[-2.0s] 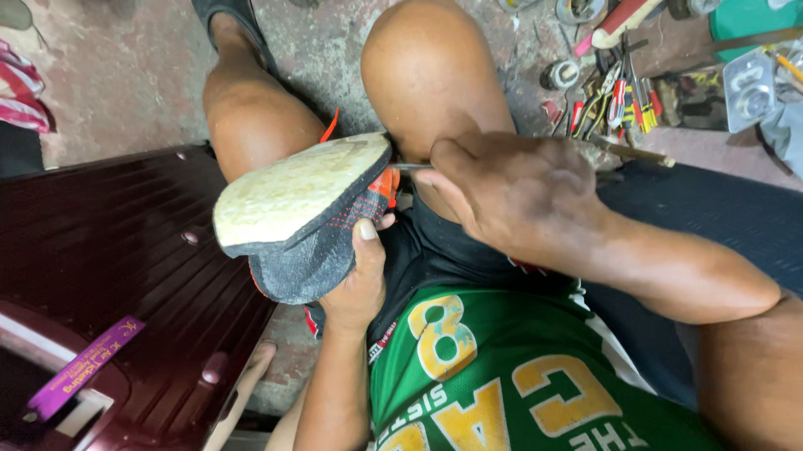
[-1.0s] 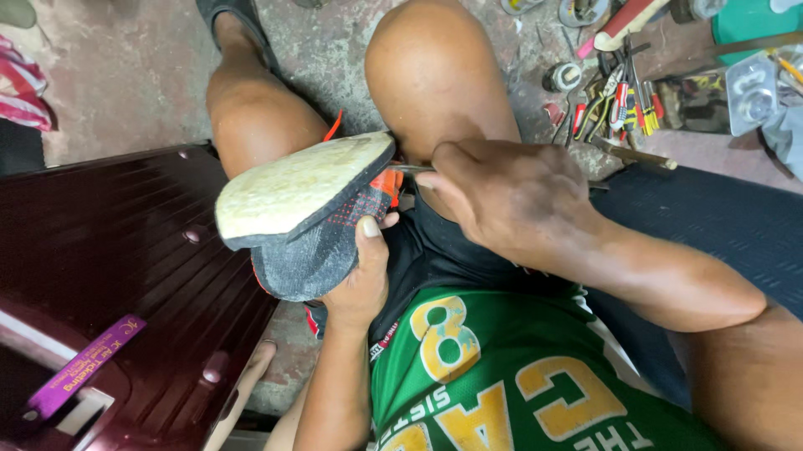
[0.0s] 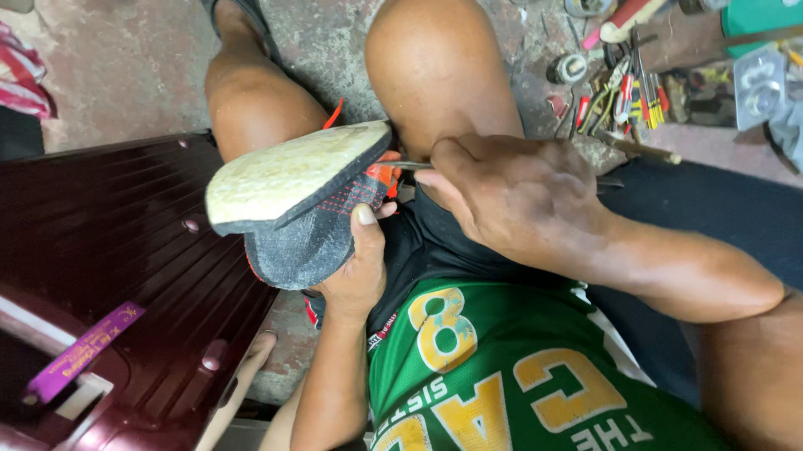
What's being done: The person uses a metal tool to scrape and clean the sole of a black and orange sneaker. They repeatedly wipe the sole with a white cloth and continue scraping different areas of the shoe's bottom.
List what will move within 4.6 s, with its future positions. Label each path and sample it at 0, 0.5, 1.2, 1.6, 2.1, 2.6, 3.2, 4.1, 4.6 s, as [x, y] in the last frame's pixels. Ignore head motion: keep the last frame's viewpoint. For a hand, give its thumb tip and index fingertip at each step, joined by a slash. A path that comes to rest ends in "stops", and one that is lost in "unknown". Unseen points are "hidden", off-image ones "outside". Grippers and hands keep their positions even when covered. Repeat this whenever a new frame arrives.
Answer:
thin metal scraping tool: [414, 165] [406, 180] [412, 166] [407, 168] [403, 174] [416, 165] [405, 178] [404, 181] [405, 152]
left hand: [365, 209]/[359, 179] [362, 210]/[354, 175] [364, 211]/[358, 179] [363, 214]/[352, 184] [366, 207]/[359, 171] [358, 208]/[359, 173] [364, 206]/[362, 169] [367, 205]/[361, 167] [372, 206]/[375, 174]
right hand: [423, 176]/[467, 178] [418, 191]/[452, 181] [419, 184]/[458, 180] [416, 192]/[451, 184] [421, 186]/[452, 181] [422, 182]/[450, 176] [425, 190]/[447, 182] [417, 192]/[437, 184] [419, 168]/[446, 163]

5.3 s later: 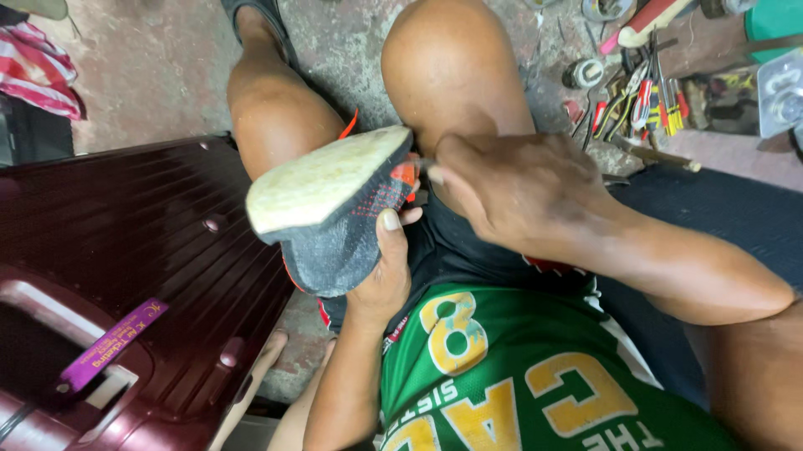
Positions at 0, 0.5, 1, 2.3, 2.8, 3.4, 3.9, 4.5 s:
black and orange sneaker: [333, 204] [329, 207] [331, 205] [330, 198] [392, 182] [440, 165] [432, 132] [417, 139]
thin metal scraping tool: [425, 164] [419, 166] [421, 163] [415, 206] [508, 127] [557, 122] [557, 6] [507, 138]
left hand: [388, 211]/[388, 175] [386, 214]/[392, 182] [385, 214]/[391, 180] [387, 211]/[396, 185] [424, 199]/[423, 178] [409, 192]/[431, 201] [477, 180]/[461, 169] [444, 186]/[433, 167]
right hand: [440, 181]/[462, 173] [435, 186]/[456, 177] [432, 183]/[454, 174] [449, 212]/[460, 202] [464, 188]/[462, 108] [496, 134]/[501, 105] [497, 50]/[491, 30] [523, 143]/[515, 133]

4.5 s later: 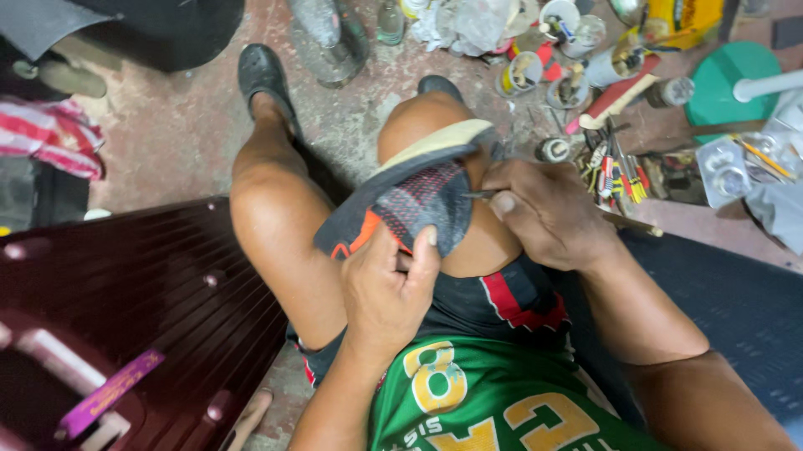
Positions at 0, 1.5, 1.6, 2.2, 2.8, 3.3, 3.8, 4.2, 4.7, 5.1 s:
black and orange sneaker: [408, 194] [410, 189] [416, 188] [433, 143] [345, 150] [386, 132] [387, 106] [389, 91] [414, 48] [414, 48]
thin metal scraping tool: [483, 194] [432, 208] [436, 213] [527, 103] [498, 170] hidden hidden hidden hidden hidden
small white cloth: hidden hidden hidden hidden [485, 204] hidden hidden hidden [468, 111] [468, 120]
left hand: [431, 233]/[421, 218] [439, 245]/[426, 228] [438, 244]/[427, 230] [376, 235]/[377, 221] [323, 188]/[321, 183] [348, 180]/[346, 177] [370, 144]/[365, 141] [374, 122]/[361, 120] [444, 96]/[446, 88] [466, 111]/[467, 111]
right hand: [495, 198]/[490, 190] [469, 205]/[438, 197] [473, 209]/[443, 197] [531, 109]/[516, 112] [494, 169]/[492, 172] [491, 191]/[495, 191] [492, 203]/[495, 204] [488, 188]/[490, 187] [474, 108]/[473, 103] [472, 109]/[474, 107]

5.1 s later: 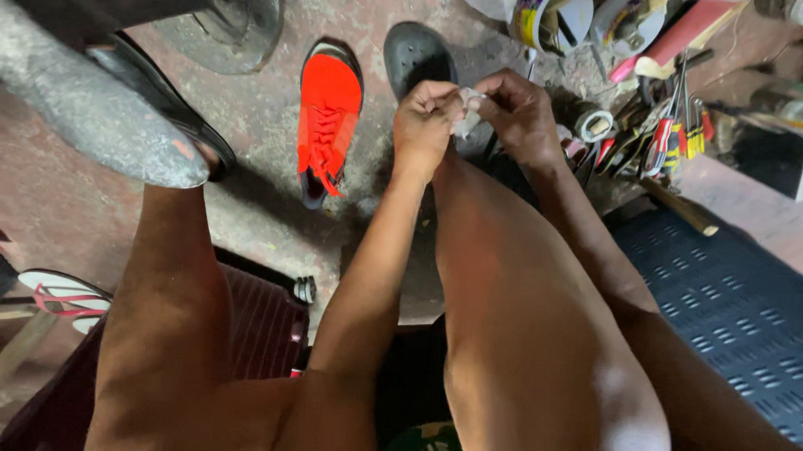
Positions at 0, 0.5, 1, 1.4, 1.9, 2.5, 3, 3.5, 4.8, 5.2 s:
black and orange sneaker: [329, 119] [329, 119] [329, 119] [329, 119] [329, 119] [329, 119] [329, 119] [329, 119] outside outside
small white cloth: [467, 110] [456, 100] [458, 107] [446, 68] [418, 22] [412, 46] [438, 53] [484, 122] [707, 372] [582, 431]
clear glass bottle: hidden hidden hidden outside [374, 47] [363, 91] hidden hidden outside outside
left hand: [463, 88]/[465, 86] [458, 91]/[452, 82] [326, 0]/outside outside [390, 78]/[358, 24] [382, 111]/[355, 82] outside unknown
right hand: [472, 99]/[475, 92] [465, 81]/[463, 77] [469, 90]/[467, 83] [446, 56]/[449, 45] [413, 2]/outside [397, 17]/[387, 14] [461, 29]/[459, 23] [495, 111]/[494, 99] [787, 385]/outside [609, 434]/[629, 443]

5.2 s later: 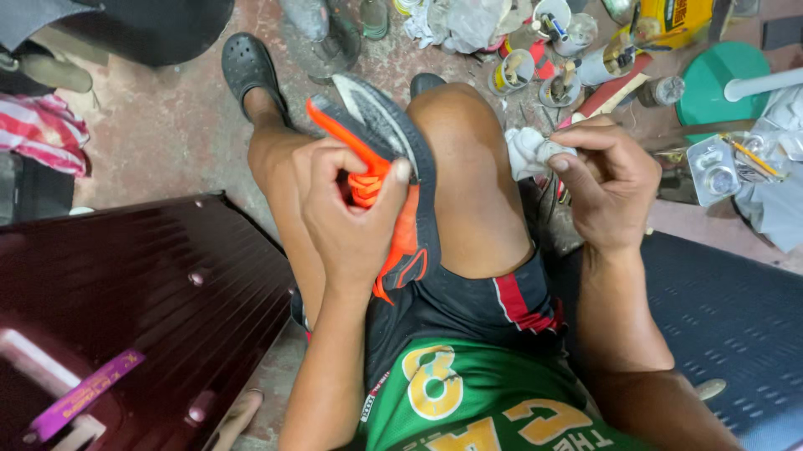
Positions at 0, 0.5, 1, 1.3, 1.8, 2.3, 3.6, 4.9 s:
black and orange sneaker: [386, 175] [364, 201] [353, 190] [354, 189] [362, 192] [365, 195] [349, 173] [353, 182]
small white cloth: [533, 150] [429, 200] [367, 187] [378, 195] [378, 186] [448, 182] [386, 199] [398, 215]
left hand: [389, 171]/[355, 174] [372, 196]/[368, 193] [377, 204]/[374, 201] [379, 202]/[373, 202] [379, 200]/[374, 203] [407, 203]/[363, 193] [367, 190]/[361, 190] [374, 201]/[361, 200]
right hand: [551, 149]/[562, 141] [437, 199]/[432, 185] [393, 196]/[375, 178] [398, 203]/[374, 182] [392, 190]/[380, 179] [453, 163]/[446, 156] [399, 205]/[382, 184] [420, 228]/[397, 211]

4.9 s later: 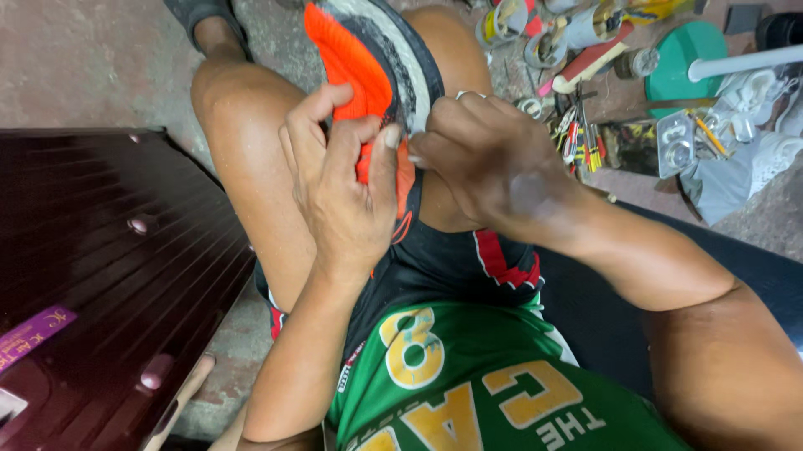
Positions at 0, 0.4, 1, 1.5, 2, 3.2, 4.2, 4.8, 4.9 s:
black and orange sneaker: [383, 94] [377, 93] [376, 129] [354, 125] [320, 127] [319, 182] [337, 161] [328, 190] [326, 183]
small white cloth: [418, 150] [433, 117] [550, 117] [582, 92] [465, 211] [404, 192] [409, 187] [526, 118] [487, 148]
left hand: [392, 130]/[377, 126] [383, 128]/[371, 127] [371, 130]/[372, 142] [368, 152]/[354, 166] [341, 151]/[151, 103] [306, 220]/[159, 166] [345, 179]/[326, 197] [290, 182]/[250, 191] [302, 169]/[253, 167]
right hand: [439, 169]/[419, 144] [429, 157]/[419, 140] [555, 107]/[562, 99] [604, 79]/[609, 74] [457, 200]/[438, 190] [402, 194]/[384, 162] [402, 191]/[390, 162] [546, 87]/[531, 84] [493, 115]/[483, 121]

